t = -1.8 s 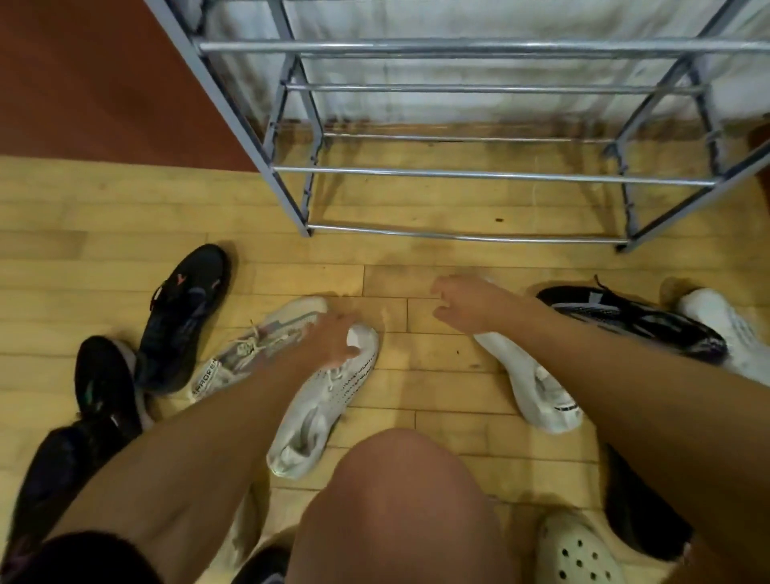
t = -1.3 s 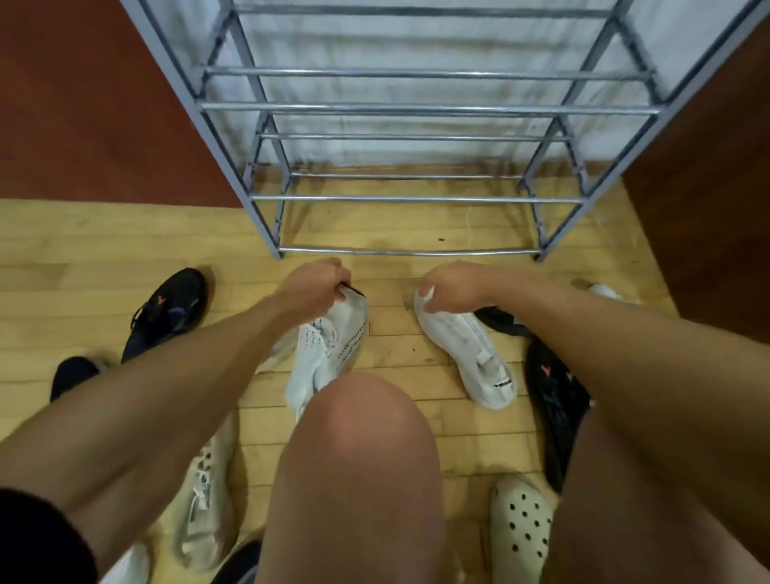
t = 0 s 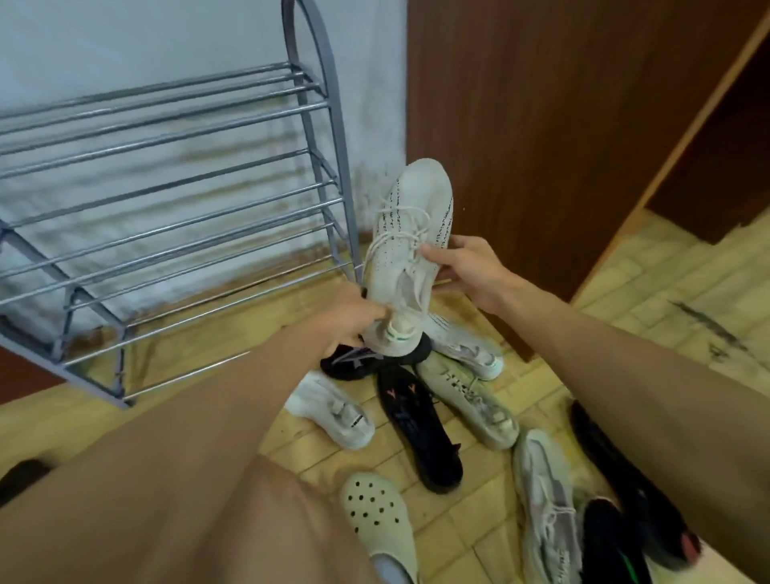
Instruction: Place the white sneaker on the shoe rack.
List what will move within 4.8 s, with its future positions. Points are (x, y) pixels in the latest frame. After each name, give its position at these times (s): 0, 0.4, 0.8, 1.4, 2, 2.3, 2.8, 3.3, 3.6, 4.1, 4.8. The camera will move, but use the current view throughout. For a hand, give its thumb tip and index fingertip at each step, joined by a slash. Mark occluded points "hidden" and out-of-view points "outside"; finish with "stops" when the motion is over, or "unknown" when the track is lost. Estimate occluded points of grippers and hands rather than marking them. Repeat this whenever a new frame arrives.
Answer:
white sneaker with green heel stripe: (408, 255) (410, 303) (384, 327) (347, 356) (311, 331) (318, 335) (294, 322) (299, 297) (299, 300) (301, 308) (301, 308)
white sneaker with green heel stripe: (463, 346) (463, 346) (452, 341) (449, 332) (443, 314) (451, 283) (343, 305) (331, 284) (335, 290) stops
white sneaker with black heel label: (330, 409) (330, 409) (330, 409) (330, 409) (330, 409) (330, 409) (330, 409) (330, 409) (330, 409) (333, 413) (164, 261)
left hand: (394, 315)/(382, 300) (401, 336)/(390, 329) (374, 351)/(368, 349) (340, 370)/(329, 364) (310, 356)/(298, 353) (316, 358)/(305, 356) (297, 342)/(285, 341) (293, 308)/(288, 309) (299, 324)/(299, 325) (310, 357)/(313, 358) (182, 315)/(185, 320)
right hand: (419, 251)/(420, 248) (461, 314)/(464, 317) (474, 352)/(501, 339) (476, 343)/(485, 338) (471, 315)/(479, 318) (472, 304)/(481, 310) (362, 317)/(371, 322) (345, 298)/(352, 298) (359, 317)/(359, 315) (356, 434)/(361, 419) (215, 326)/(215, 301)

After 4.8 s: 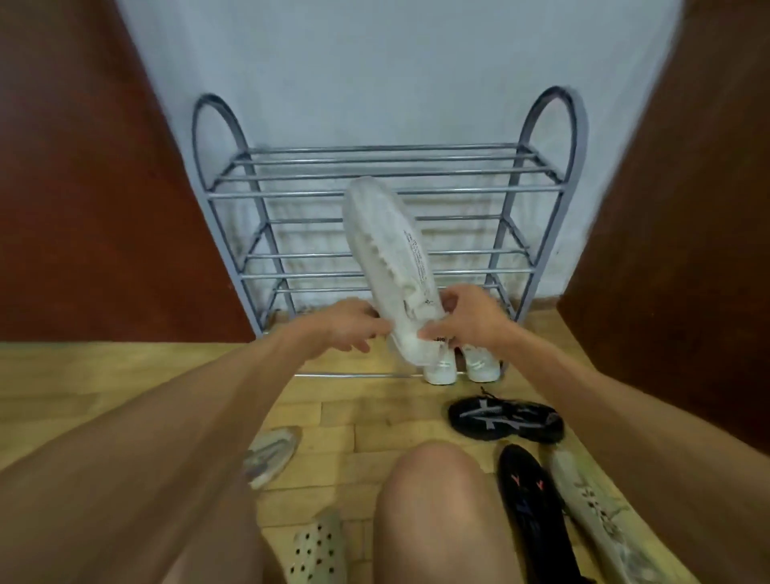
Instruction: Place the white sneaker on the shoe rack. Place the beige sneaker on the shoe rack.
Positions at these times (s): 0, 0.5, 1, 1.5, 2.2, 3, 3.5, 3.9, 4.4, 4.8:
white sneaker with black heel label: (392, 270) (160, 266) (88, 532) outside (126, 582) (354, 412) (355, 360) (361, 334) stops
white sneaker with black heel label: hidden outside outside outside outside (253, 439) (305, 357) (325, 331) (323, 330) (325, 339)
left hand: (398, 321)/(390, 325) (125, 340)/(140, 336) outside outside outside (243, 468)/(246, 458) (296, 382)/(294, 372) (313, 344)/(315, 343) (301, 356)/(300, 352) (239, 418)/(238, 414)
right hand: (419, 340)/(426, 318) (137, 337)/(169, 317) outside/(86, 572) outside outside (361, 442)/(371, 428) (354, 379)/(364, 378) (359, 353)/(369, 351) (362, 359)/(369, 353) (291, 384)/(292, 380)

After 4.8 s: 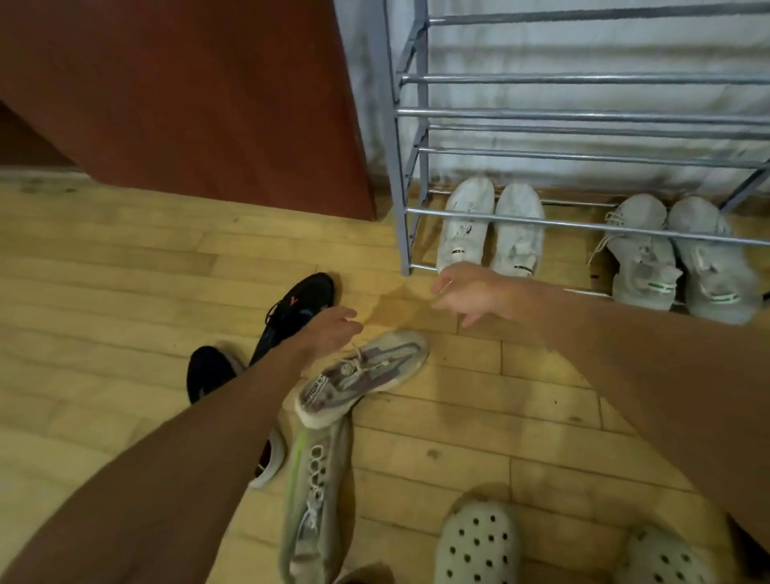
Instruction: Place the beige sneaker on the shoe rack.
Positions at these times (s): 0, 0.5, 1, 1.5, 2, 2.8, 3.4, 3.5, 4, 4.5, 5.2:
beige sneaker with gray and pink panels: (362, 377) (364, 380) (370, 376) outside outside outside outside outside outside outside (658, 204)
left hand: (361, 326)/(356, 318) (310, 397)/(307, 394) (321, 398)/(318, 392) (624, 282)/(616, 215) unknown
right hand: (433, 301)/(430, 294) (428, 396)/(420, 381) (451, 389)/(450, 383) (763, 244)/(722, 253) unknown

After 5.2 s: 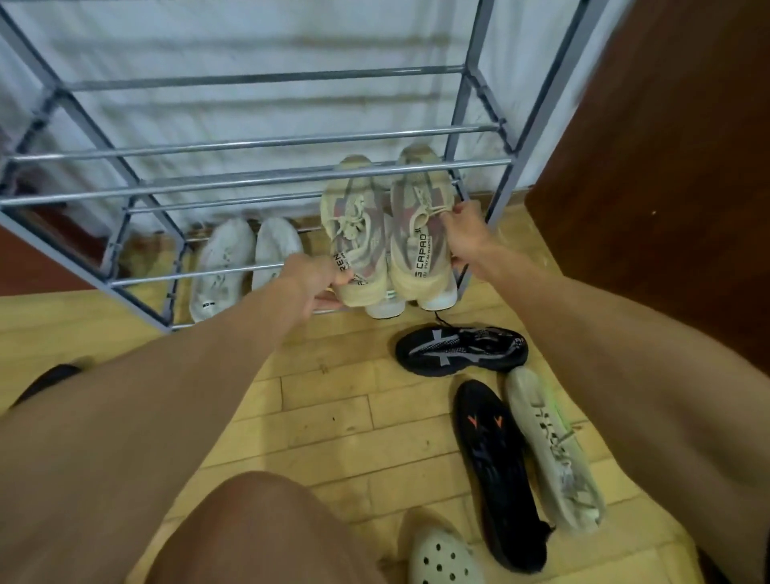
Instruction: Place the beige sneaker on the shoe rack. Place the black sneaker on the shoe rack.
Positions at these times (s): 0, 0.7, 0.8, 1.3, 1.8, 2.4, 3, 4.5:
beige sneaker with gray and pink panels: (355, 231) (366, 212) (366, 212) (361, 196) (363, 202) stops
beige sneaker with gray and pink panels: (421, 224) (422, 211) (420, 212) (412, 189) (418, 201) stops
black sneaker with gray pattern: (461, 349) (461, 349) (461, 349) (461, 349) (461, 349) (460, 334) (466, 306) outside
left hand: (356, 280)/(346, 273) (366, 251)/(357, 252) (368, 255)/(359, 252) (363, 231)/(359, 225) (435, 315)/(428, 318) (440, 327)/(444, 322) (441, 299)/(443, 293) outside
right hand: (448, 212)/(451, 214) (428, 224)/(441, 225) (420, 245)/(429, 242) (436, 218)/(434, 209) (507, 320)/(506, 304) (494, 335)/(501, 319) (507, 289)/(506, 269) outside

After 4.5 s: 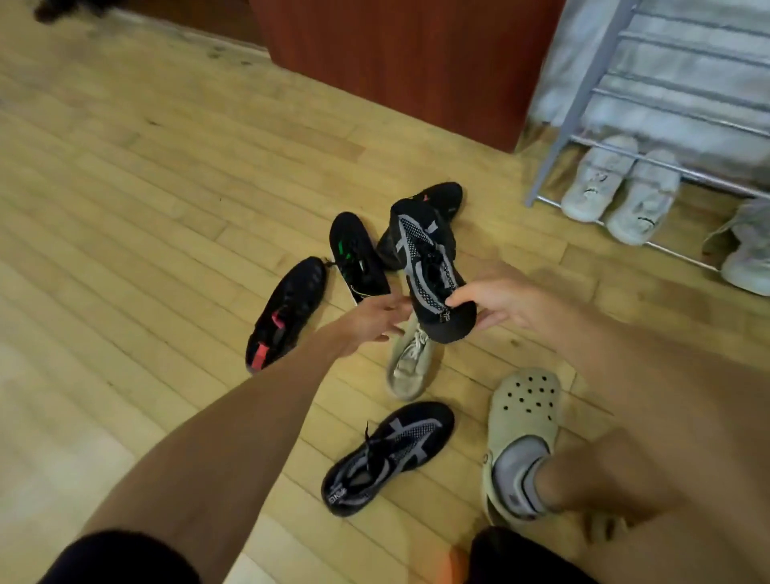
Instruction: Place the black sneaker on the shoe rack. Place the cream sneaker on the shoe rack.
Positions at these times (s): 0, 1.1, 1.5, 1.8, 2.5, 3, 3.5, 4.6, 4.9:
black sneaker with gray pattern: (431, 270) (505, 262) (621, 236) (766, 203) (758, 118) (746, 122) (738, 132) stops
black sneaker with gray pattern: (387, 458) (374, 441) (448, 270) (580, 210) (669, 115) (681, 109) (670, 113) stops
cream sneaker with lime stripe: (411, 359) (411, 359) (411, 359) (411, 359) (411, 359) (411, 359) (411, 359) (422, 359) (443, 304)
left hand: (412, 310)/(413, 302) (341, 426)/(351, 424) (414, 296)/(418, 274) (558, 227)/(555, 230) (666, 110)/(657, 108) (672, 107)/(659, 110) (496, 242)/(485, 246) (437, 394)/(427, 392) (443, 346)/(439, 332)
right hand: (449, 307)/(452, 295) (546, 289)/(557, 291) (684, 261)/(694, 252) outside (760, 151)/(753, 156) (740, 145)/(741, 153) (575, 217)/(574, 224) (542, 332)/(530, 311) (567, 329)/(562, 319)

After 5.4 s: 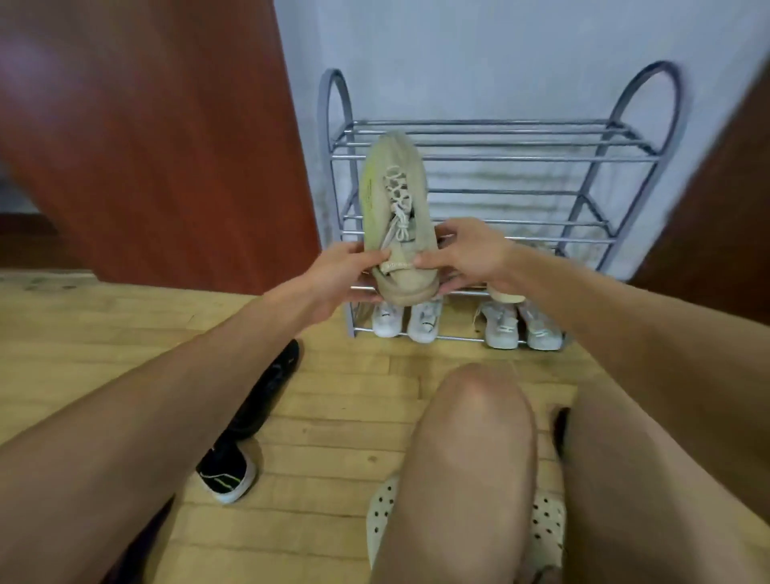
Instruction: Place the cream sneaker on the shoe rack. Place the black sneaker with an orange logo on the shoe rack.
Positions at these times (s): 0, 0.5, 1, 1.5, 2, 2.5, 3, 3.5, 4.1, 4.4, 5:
cream sneaker with lime stripe: (398, 218) (625, 253) (607, 383) (575, 385) (565, 343) (510, 260) (501, 200) (502, 199) (518, 202) (518, 202) hidden
cream sneaker with lime stripe: hidden (661, 478) (661, 478) (631, 466) (674, 431) (614, 277) (562, 192) (547, 195) (566, 203) (566, 203) hidden
black sneaker with orange logo: (562, 431) (562, 431) (562, 431) (562, 431) (562, 431) (562, 431) (562, 431) (562, 431) (562, 431) (562, 431) (562, 486)
left hand: (391, 253)/(393, 258) (659, 309)/(640, 297) (630, 423)/(613, 403) (587, 410)/(574, 395) (571, 367)/(558, 355) (510, 283)/(491, 278) (496, 207)/(490, 205) (490, 197)/(496, 210) (577, 262)/(573, 267) (632, 327)/(629, 334) (569, 432)/(570, 436)
right hand: (408, 264)/(414, 245) (699, 306)/(686, 281) (701, 475)/(703, 474) (637, 511)/(654, 527) (693, 480)/(699, 482) (634, 332)/(642, 308) (564, 216)/(574, 214) (562, 203)/(560, 212) (624, 300)/(609, 300) (653, 384)/(645, 385) (603, 487)/(613, 494)

